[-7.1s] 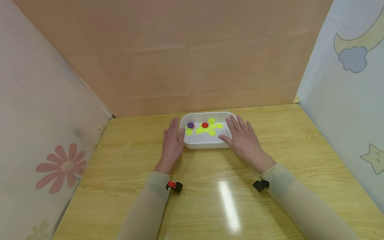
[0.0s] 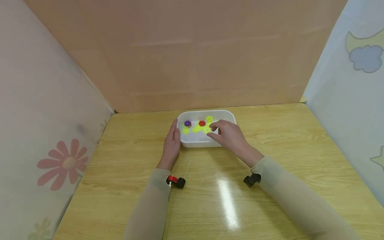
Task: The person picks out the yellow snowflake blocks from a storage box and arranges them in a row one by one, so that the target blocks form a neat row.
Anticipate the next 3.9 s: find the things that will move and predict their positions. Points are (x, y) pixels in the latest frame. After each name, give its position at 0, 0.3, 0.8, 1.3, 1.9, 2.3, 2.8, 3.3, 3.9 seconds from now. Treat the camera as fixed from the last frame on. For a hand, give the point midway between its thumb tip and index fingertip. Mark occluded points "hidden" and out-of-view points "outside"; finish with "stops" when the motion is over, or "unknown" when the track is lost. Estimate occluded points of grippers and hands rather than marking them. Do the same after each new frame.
yellow snowflake block: (208, 131) (204, 138) (195, 154) (191, 163) stops
right hand: (211, 133) (209, 142) (199, 157) (195, 166) (194, 167) (197, 161) (209, 135) (213, 125) (211, 126)

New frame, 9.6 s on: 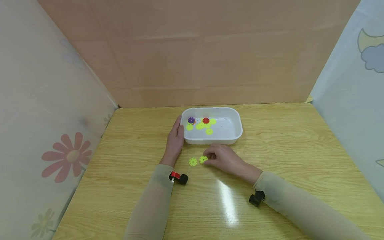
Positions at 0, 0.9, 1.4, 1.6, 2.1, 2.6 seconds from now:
right hand: (206, 162) (205, 163) (211, 140) (212, 129) (212, 122) (214, 127)

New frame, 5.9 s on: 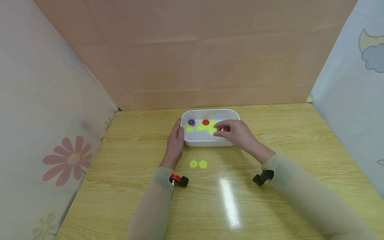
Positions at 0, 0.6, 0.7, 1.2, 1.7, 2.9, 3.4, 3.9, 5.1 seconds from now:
yellow snowflake block: (212, 131) (216, 147) (216, 150) (216, 161) (214, 162) (211, 164) stops
right hand: (218, 133) (221, 150) (221, 153) (221, 163) (219, 164) (217, 167) (217, 158) (219, 132) (215, 123)

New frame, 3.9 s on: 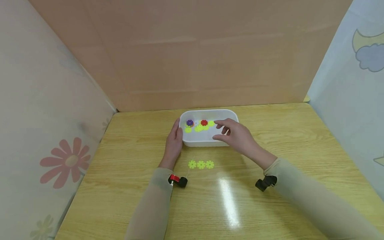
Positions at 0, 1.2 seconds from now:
right hand: (217, 132) (213, 123)

